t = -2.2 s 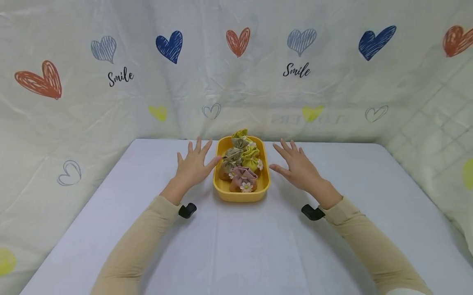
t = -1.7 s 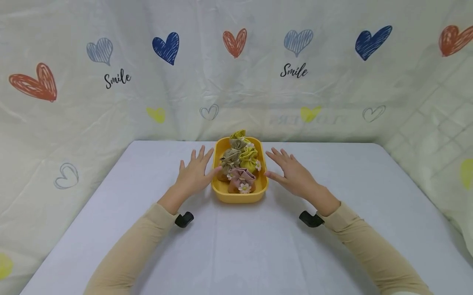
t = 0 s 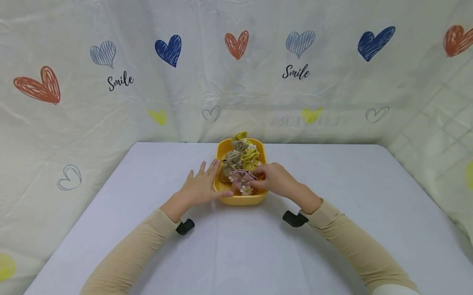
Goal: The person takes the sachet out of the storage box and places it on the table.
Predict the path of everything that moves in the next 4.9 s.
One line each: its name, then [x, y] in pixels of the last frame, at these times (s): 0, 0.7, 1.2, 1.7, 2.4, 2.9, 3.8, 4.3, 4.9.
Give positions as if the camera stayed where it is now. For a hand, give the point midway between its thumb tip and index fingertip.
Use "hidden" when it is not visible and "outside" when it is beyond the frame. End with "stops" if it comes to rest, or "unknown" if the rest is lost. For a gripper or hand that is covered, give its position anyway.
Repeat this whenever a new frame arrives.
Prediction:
pink sachet with white flower: [243, 183] [243, 181] [245, 175] [248, 171] [259, 163] [270, 160] [299, 155] [314, 156] [322, 157]
right hand: [255, 183] [255, 174] [255, 165] [260, 159] [272, 148] [285, 145] [315, 140] [333, 142] [340, 143]

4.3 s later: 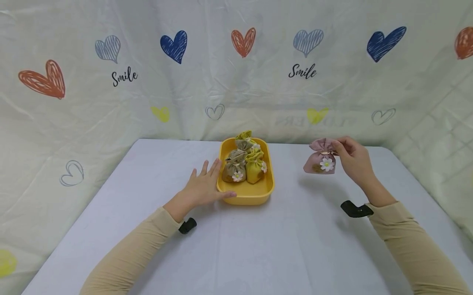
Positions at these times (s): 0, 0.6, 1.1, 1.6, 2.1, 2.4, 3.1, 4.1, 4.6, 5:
right hand: [339, 144] [346, 145] [347, 146] [348, 143] [346, 143] [346, 143] [353, 139] [340, 135] [318, 139] [306, 144]

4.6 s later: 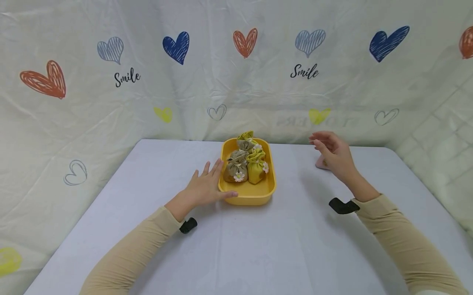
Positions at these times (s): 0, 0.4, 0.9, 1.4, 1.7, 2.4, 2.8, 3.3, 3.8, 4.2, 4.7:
right hand: [320, 139] [308, 144] [286, 149] [270, 155] [259, 164] [251, 170] [249, 171] [248, 170] [245, 175] [243, 175] [242, 176]

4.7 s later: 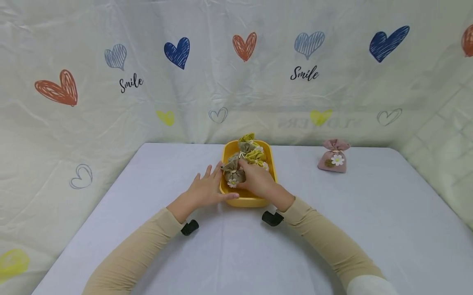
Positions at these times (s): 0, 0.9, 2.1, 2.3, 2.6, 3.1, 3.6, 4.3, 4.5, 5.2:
beige sachet with white flower: [234, 174] [241, 167] [266, 158] [276, 156] [292, 151] [308, 149] [321, 148] [338, 148] [345, 147] [366, 148]
right hand: [242, 178] [251, 169] [278, 158] [288, 156] [305, 150] [323, 148] [336, 148] [355, 147] [361, 146] [383, 149]

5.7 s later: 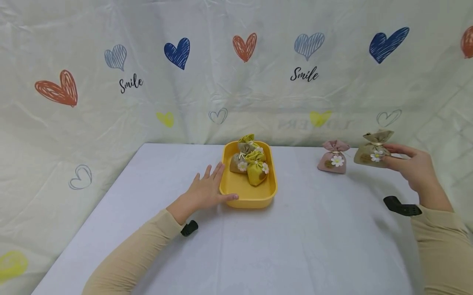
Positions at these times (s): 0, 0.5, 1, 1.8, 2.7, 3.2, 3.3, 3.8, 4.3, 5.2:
beige sachet with white flower: [372, 151] [370, 157] [367, 162] stops
right hand: [388, 151] [385, 158] [381, 162] [381, 163] [400, 154] [394, 148] [390, 147] [366, 145] [341, 146] [297, 156]

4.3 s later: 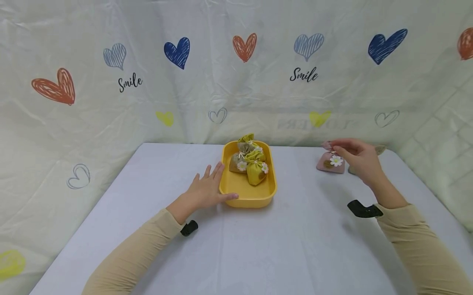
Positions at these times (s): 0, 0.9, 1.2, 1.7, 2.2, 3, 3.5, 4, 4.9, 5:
yellow sachet with white flower: [256, 169] [256, 169] [256, 169] [256, 169] [256, 169] [256, 168] [256, 168] [255, 163] [257, 157] [259, 155]
right hand: [340, 146] [297, 156] [285, 155] [274, 153] [267, 154] [263, 156] [262, 155] [262, 151] [267, 142] [268, 141]

